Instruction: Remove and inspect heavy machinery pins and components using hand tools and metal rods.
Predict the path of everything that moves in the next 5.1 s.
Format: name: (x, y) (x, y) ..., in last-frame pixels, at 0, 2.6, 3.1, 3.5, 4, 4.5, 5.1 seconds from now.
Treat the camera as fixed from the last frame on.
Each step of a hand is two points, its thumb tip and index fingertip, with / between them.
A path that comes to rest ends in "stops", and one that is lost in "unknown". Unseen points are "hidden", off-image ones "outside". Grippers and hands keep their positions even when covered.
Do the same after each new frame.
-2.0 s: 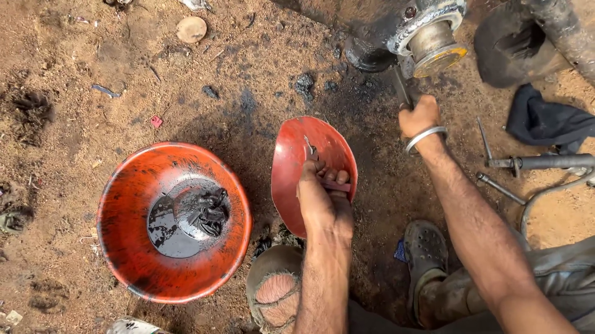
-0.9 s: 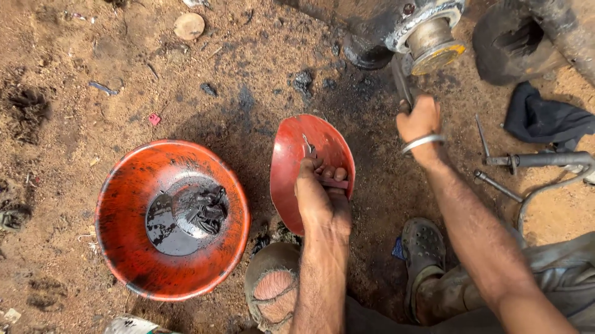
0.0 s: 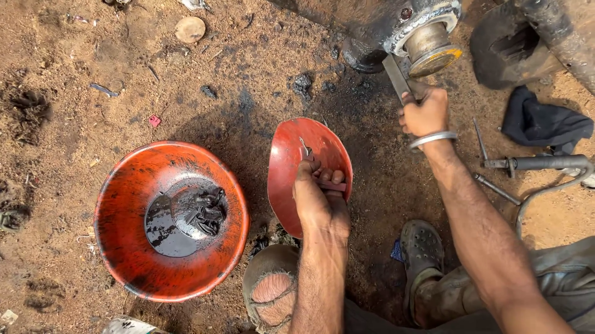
red handheld welding shield: (309, 173) (450, 101) (324, 154) (323, 150) (321, 144) (325, 136) (325, 179)
flat steel bar: (398, 81) (389, 170) stops
left hand: (310, 161)/(315, 166) outside (345, 180)/(352, 179) unknown
right hand: (409, 92)/(412, 80) (405, 96)/(398, 72) (390, 126)/(377, 102) (356, 182)/(338, 153) (371, 190)/(339, 153) (376, 176)/(346, 138) (383, 105)/(374, 57)

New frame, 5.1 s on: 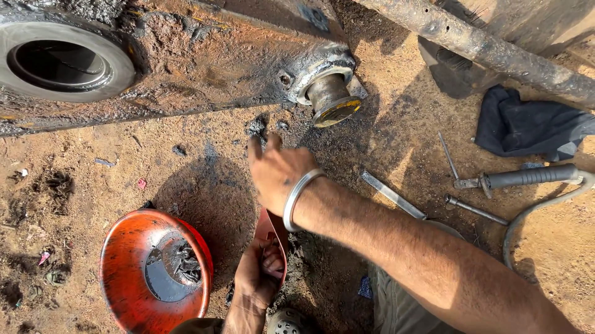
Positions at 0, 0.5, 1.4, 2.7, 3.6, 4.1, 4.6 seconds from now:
red handheld welding shield: (271, 237) (272, 229) (275, 228) (278, 228) (281, 228) (281, 215) (280, 205)
right hand: (273, 185)/(261, 135) (286, 125)/(299, 72) (287, 117)/(314, 93) (291, 115)/(313, 96) (277, 151)/(285, 138) (264, 293)/(243, 258) (262, 284)/(264, 265)

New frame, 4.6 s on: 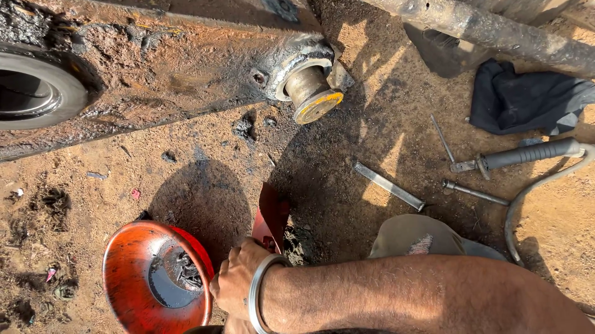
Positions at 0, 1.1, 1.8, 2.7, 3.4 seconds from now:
red handheld welding shield: (271, 221) (249, 248) (309, 231) outside (569, 265)
steel pin with yellow flange: (312, 96) (314, 100) (432, 193) (432, 193) (281, 191)
left hand: (262, 314)/(269, 310) (268, 241)/(265, 247) (280, 241)/(290, 234) (299, 265)/(295, 240) (291, 144)/(272, 130)
right hand: (259, 303)/(259, 282) (312, 105)/(342, 93) (341, 194)/(377, 195) (572, 264)/(562, 257) (325, 124)/(328, 105)

